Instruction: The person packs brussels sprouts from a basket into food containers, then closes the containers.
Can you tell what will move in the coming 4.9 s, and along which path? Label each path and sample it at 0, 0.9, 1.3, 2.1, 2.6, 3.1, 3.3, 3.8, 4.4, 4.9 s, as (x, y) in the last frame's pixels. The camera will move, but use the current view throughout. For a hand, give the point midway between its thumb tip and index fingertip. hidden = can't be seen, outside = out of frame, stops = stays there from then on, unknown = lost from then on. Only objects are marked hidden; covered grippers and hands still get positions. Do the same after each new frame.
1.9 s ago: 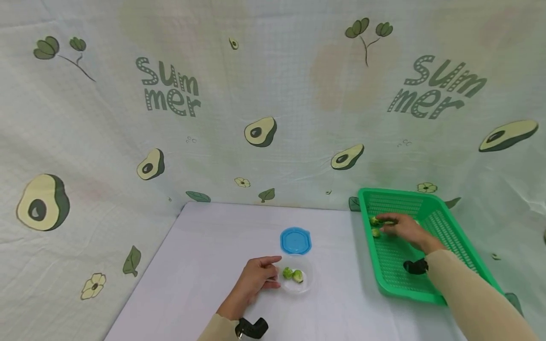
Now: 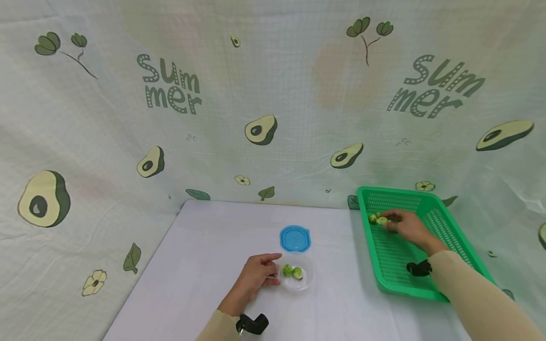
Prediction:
green brussels sprout: (382, 221) (389, 215) (383, 214) (356, 219) (333, 234) (318, 246) (313, 250) (301, 261) (292, 271) (289, 275)
right hand: (387, 222) (392, 215) (389, 215) (362, 221) (337, 237) (321, 250) (317, 254) (303, 264) (293, 275) (290, 279)

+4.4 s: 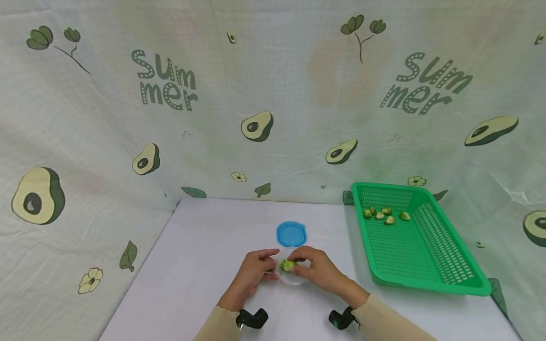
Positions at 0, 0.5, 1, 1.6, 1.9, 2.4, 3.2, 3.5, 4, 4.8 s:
green brussels sprout: (289, 265) (286, 269) (285, 270) (289, 271) (296, 278) stops
right hand: (290, 269) (287, 273) (287, 273) (287, 273) (288, 268) (292, 259) (297, 249) (305, 240) (334, 222) (380, 196)

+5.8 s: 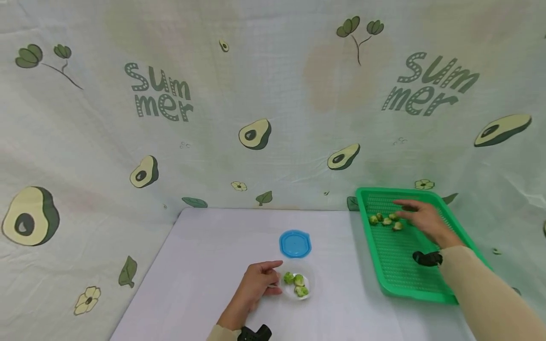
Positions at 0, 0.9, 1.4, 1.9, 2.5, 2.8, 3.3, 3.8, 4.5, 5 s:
green brussels sprout: (398, 226) (397, 226) (397, 232) (394, 232) (390, 223) (389, 220) (386, 219) (385, 217) (369, 221) (352, 230)
right hand: (400, 208) (402, 223) (404, 229) (401, 232) (396, 224) (395, 221) (390, 219) (390, 216) (375, 221) (358, 229)

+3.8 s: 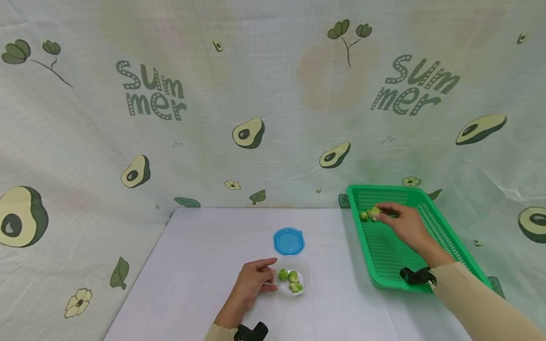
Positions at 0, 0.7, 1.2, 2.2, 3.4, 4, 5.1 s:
green brussels sprout: (375, 212) (360, 216) (344, 224) (314, 247) (293, 267) (289, 273) (287, 278)
right hand: (380, 212) (365, 216) (350, 224) (317, 251) (295, 270) (291, 275) (288, 281)

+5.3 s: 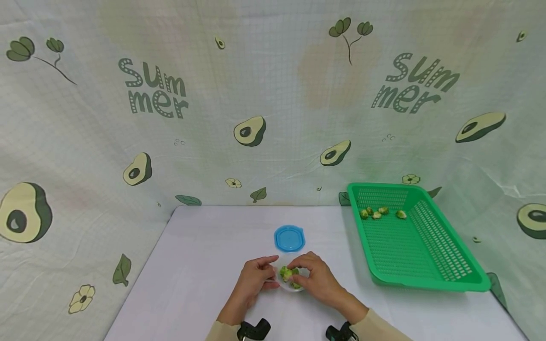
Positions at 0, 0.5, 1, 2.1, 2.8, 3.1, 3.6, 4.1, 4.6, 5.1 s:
right hand: (289, 278) (291, 275) (296, 268) (301, 260) (336, 229) (359, 210) (373, 196) (378, 193) (382, 197) (380, 208)

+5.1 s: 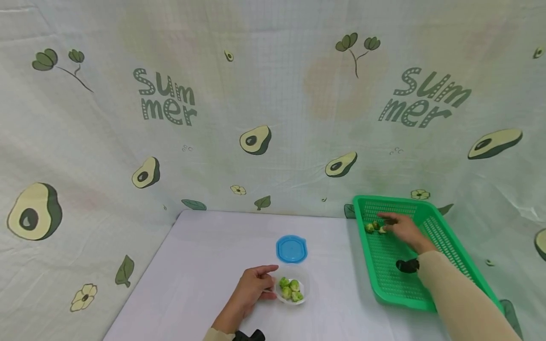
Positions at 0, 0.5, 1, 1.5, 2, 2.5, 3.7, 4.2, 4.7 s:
pale green brussels sprout: (382, 230) (382, 231) (386, 238) (387, 240) (386, 234) (385, 232) (379, 228) (375, 227) (369, 225)
right hand: (386, 223) (385, 227) (387, 235) (391, 240) (390, 235) (391, 234) (386, 229) (382, 229) (375, 227)

